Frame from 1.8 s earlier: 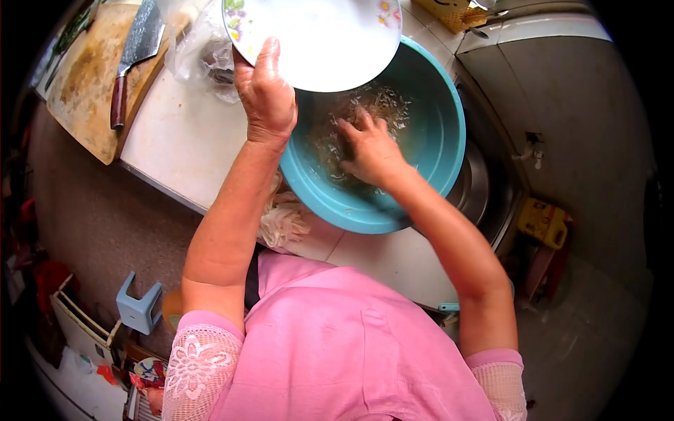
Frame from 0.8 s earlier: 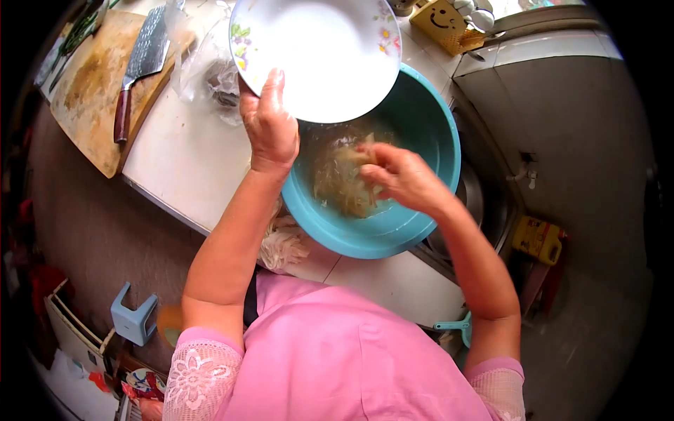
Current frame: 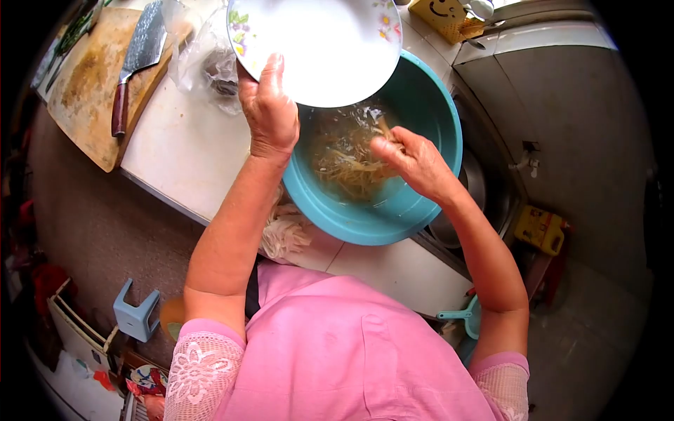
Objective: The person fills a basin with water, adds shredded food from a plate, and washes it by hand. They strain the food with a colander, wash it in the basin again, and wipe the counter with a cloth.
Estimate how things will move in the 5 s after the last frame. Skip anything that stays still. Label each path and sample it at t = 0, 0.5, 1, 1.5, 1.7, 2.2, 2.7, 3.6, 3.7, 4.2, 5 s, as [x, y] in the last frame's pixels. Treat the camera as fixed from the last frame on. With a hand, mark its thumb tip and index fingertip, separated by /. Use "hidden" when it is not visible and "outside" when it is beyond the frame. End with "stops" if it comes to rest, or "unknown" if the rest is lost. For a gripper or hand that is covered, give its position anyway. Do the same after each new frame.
white floral plate: [315, 35] [316, 34] [316, 34] [325, 27] [333, 30] [174, 141] [192, 159] [207, 154] stops
teal plastic basin: [372, 147] [372, 147] [372, 147] [372, 147] [372, 147] [372, 147] [372, 147] [366, 131] [371, 132] [458, 159] [506, 167]
tan shredded food: [355, 160] [349, 157] [343, 155] [356, 161] [360, 169] [373, 182] [373, 182] [371, 162] [373, 164] [454, 201] [500, 204]
teal colander with handle: [481, 317] [481, 317] [481, 317] [481, 317] [481, 317] [481, 317] [481, 317] [481, 317] [481, 317] [526, 326] [461, 203]
left hand: [273, 56]/[265, 37] [273, 55]/[268, 37] [274, 56]/[264, 37] [271, 58]/[268, 42] [273, 54]/[272, 38] [136, 188]/[146, 163] [161, 186]/[163, 178] [311, 174]/[312, 167] [310, 183]/[312, 170] [383, 213]/[377, 205] [481, 181]/[486, 167]
right hand: [376, 144]/[379, 140] [355, 149]/[354, 150] [347, 179]/[357, 131] [385, 182]/[387, 160] [378, 169]/[384, 144] [432, 184]/[416, 188] [503, 162]/[465, 154] [444, 335]/[436, 333] [453, 332]/[446, 331] [479, 313]/[476, 311] [462, 256]/[456, 260]

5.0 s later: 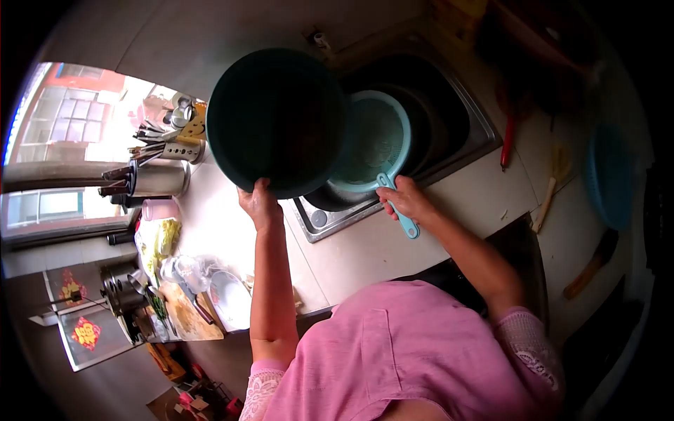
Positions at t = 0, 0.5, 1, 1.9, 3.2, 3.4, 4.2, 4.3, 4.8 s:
teal plastic basin: [278, 123] [284, 104] [235, 125] [275, 205] [312, 171] [322, 160] [340, 127] [338, 122] [341, 111]
tan shredded food: [313, 137] [347, 138] [353, 143] [369, 128] [304, 174] [323, 159] [334, 132] [331, 125] [333, 113]
teal colander with handle: [364, 141] [353, 139] [362, 135] [390, 103] [344, 62] [524, 82] [554, 159] stops
left hand: [263, 179]/[255, 170] [254, 177]/[226, 159] [234, 197]/[224, 187] [256, 250]/[242, 240] [281, 217]/[266, 200] [284, 207]/[274, 184] [304, 160]/[293, 148] [303, 154]/[294, 142] [307, 142]/[299, 133]
right hand: [379, 190]/[385, 196] [372, 192]/[377, 196] [380, 190]/[386, 195] [410, 169]/[411, 172] [378, 163]/[381, 159] [505, 141]/[500, 148] [363, 65]/[377, 73] [328, 51]/[342, 55] [340, 36]/[350, 36]

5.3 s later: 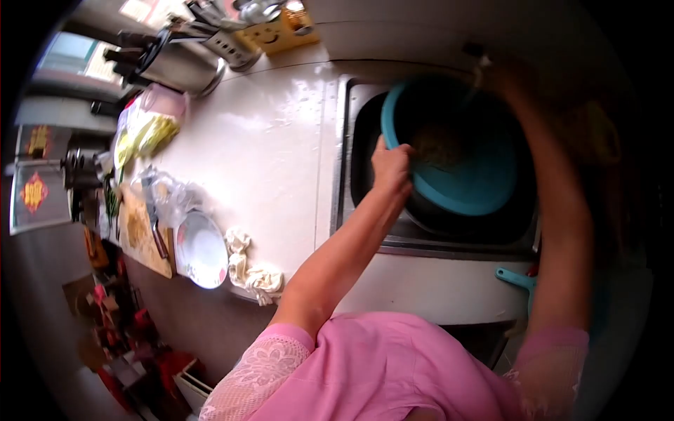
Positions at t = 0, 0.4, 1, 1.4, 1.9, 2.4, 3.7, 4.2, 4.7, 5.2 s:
tan shredded food: [436, 147] [431, 150] [444, 147] [446, 147] [447, 146] [450, 151] [449, 153] [451, 155] [452, 153] [442, 151]
left hand: [410, 149]/[402, 138] [409, 149]/[401, 134] [409, 148]/[402, 137] [409, 150]/[403, 139] [408, 146]/[403, 139] [408, 152]/[404, 145] [408, 150]/[408, 148] [412, 158]/[407, 152] [413, 163]/[407, 152] [414, 163]/[409, 154]
right hand: [479, 68]/[491, 66] [488, 69]/[499, 71] [495, 70]/[501, 74] [499, 71]/[502, 71] [504, 68]/[504, 69] [502, 71]/[503, 71] [502, 69]/[503, 70] [502, 68]/[504, 70] [500, 71]/[504, 74] [428, 161]/[431, 142]

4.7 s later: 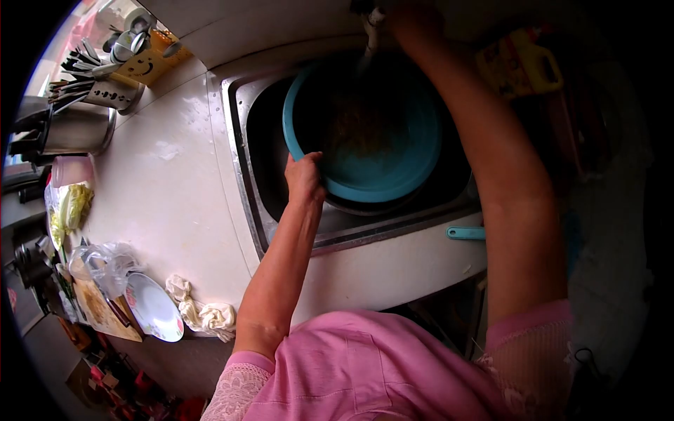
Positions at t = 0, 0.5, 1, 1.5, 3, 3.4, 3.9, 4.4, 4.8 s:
teal plastic basin: [362, 127] [363, 126] [365, 126] [358, 138] [375, 280] [391, 276] [392, 273] [394, 265] [393, 266]
tan shredded food: [360, 128] [350, 127] [358, 139] [360, 149] [340, 330] [357, 313] [358, 305] [366, 290] [364, 285]
off-white cloth: [200, 310] [200, 310] [200, 310] [200, 310] [204, 310] [157, 200] [210, 183] [183, 252] [222, 109]
left hand: [319, 153]/[310, 142] [320, 153]/[312, 144] [321, 154]/[313, 142] [311, 172]/[304, 159] [232, 334]/[208, 325] [181, 220]/[144, 207] [240, 226]/[224, 205] [196, 263]/[159, 260] [222, 129]/[212, 113]
right hand: [397, 23]/[403, 26] [338, 143]/[336, 121] [370, 80]/[372, 82] [374, 4]/outside [412, 331]/[417, 304] [413, 333]/[421, 303] [413, 330]/[419, 303] [419, 324]/[420, 300] [418, 326]/[421, 301]

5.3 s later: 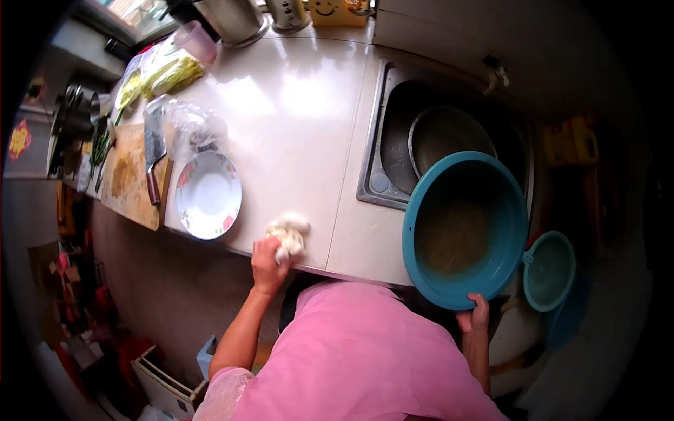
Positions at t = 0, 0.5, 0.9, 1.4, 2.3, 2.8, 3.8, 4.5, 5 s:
teal plastic basin: [464, 230] [409, 159] [314, 121] [290, 126] stops
tan shredded food: [453, 238] [371, 186] [271, 141] [222, 139] [276, 119] [297, 137] [282, 119] [275, 110] [294, 132]
off-white cloth: [286, 236] [363, 226] [360, 239] stops
left hand: [289, 255]/[281, 243] [365, 259]/[366, 241] [187, 228]/[189, 222] [189, 165]/[188, 142] [274, 106]/[271, 125] [289, 132]/[297, 129] [279, 95]/[280, 107] [273, 91]/[273, 110] [295, 148]/[297, 145]
right hand: [471, 295]/[472, 278] [440, 234]/[438, 218] [343, 176]/[344, 171] [320, 171]/[327, 187] [283, 98]/[304, 119] [303, 123]/[304, 123] [290, 125]/[300, 117] [291, 95]/[293, 108] [302, 150]/[301, 153]

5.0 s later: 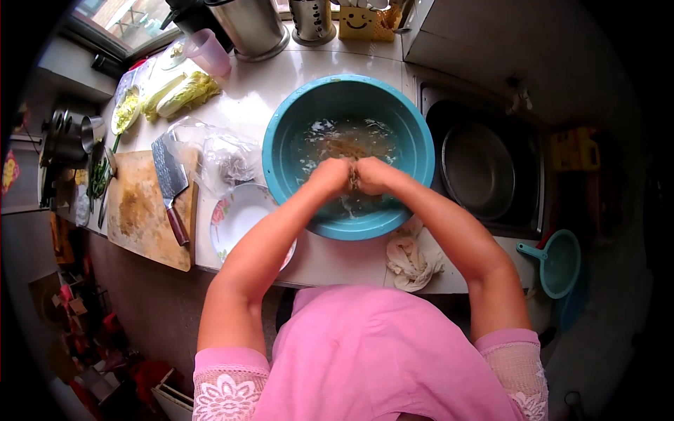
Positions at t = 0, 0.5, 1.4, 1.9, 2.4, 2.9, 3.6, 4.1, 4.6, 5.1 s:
left hand: [347, 178]/[346, 173] [340, 137]/[337, 138] [343, 169]/[350, 162] [335, 181]/[330, 144] [341, 142]/[345, 153] [340, 184]/[342, 173] [339, 166]/[342, 153] [337, 198]/[340, 172] [349, 146]/[345, 157] [332, 154]/[336, 150]
right hand: [358, 181]/[355, 183] [362, 162]/[363, 132] [356, 169]/[354, 171] [365, 157]/[360, 123] [354, 147]/[363, 155] [357, 183]/[357, 175] [349, 166]/[346, 157] [365, 190]/[360, 165] [358, 137]/[359, 141] [346, 157]/[347, 156]

